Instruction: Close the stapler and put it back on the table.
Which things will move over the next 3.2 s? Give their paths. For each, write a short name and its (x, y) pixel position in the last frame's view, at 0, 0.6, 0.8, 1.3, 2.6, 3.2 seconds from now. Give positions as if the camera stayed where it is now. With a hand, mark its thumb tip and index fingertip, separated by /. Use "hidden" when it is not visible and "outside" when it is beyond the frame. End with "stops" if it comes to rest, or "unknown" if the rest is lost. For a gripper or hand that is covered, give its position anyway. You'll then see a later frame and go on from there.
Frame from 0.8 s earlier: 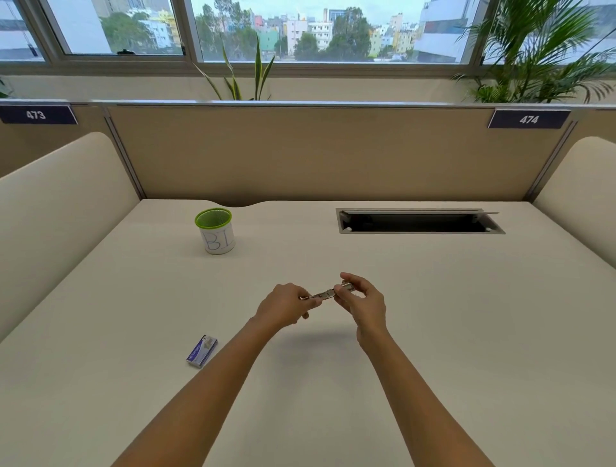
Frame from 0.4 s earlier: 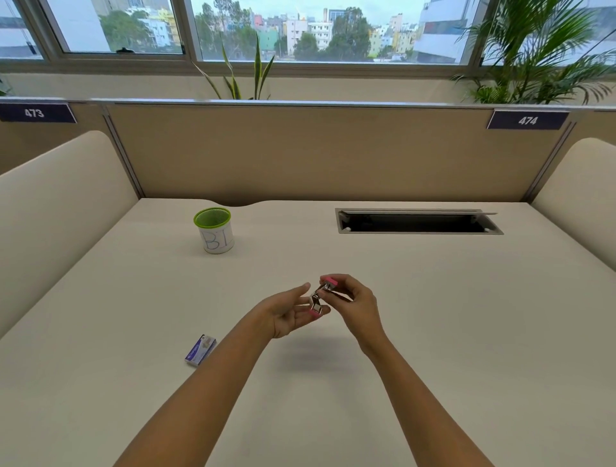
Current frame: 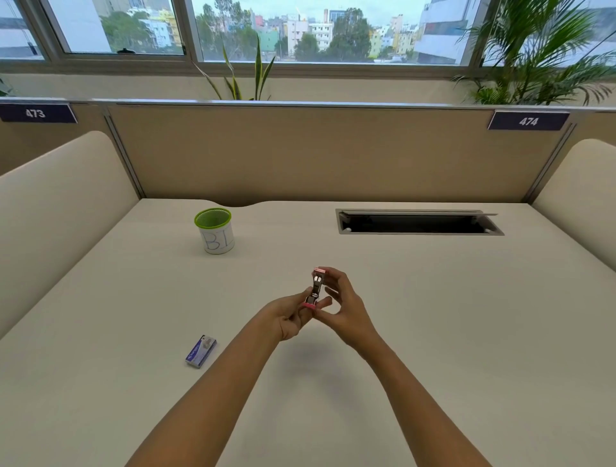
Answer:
small pink and metal stapler: (316, 288) (331, 281) (333, 282) (337, 285) (341, 279) (340, 281)
left hand: (315, 289)/(320, 297) (297, 289)/(302, 291) (295, 300)/(296, 293) (291, 315)/(284, 299) stops
right hand: (306, 308)/(315, 271) (319, 284)/(327, 267) (321, 284)/(328, 268) (324, 284)/(332, 271) (335, 274)/(346, 277) (334, 278)/(350, 278)

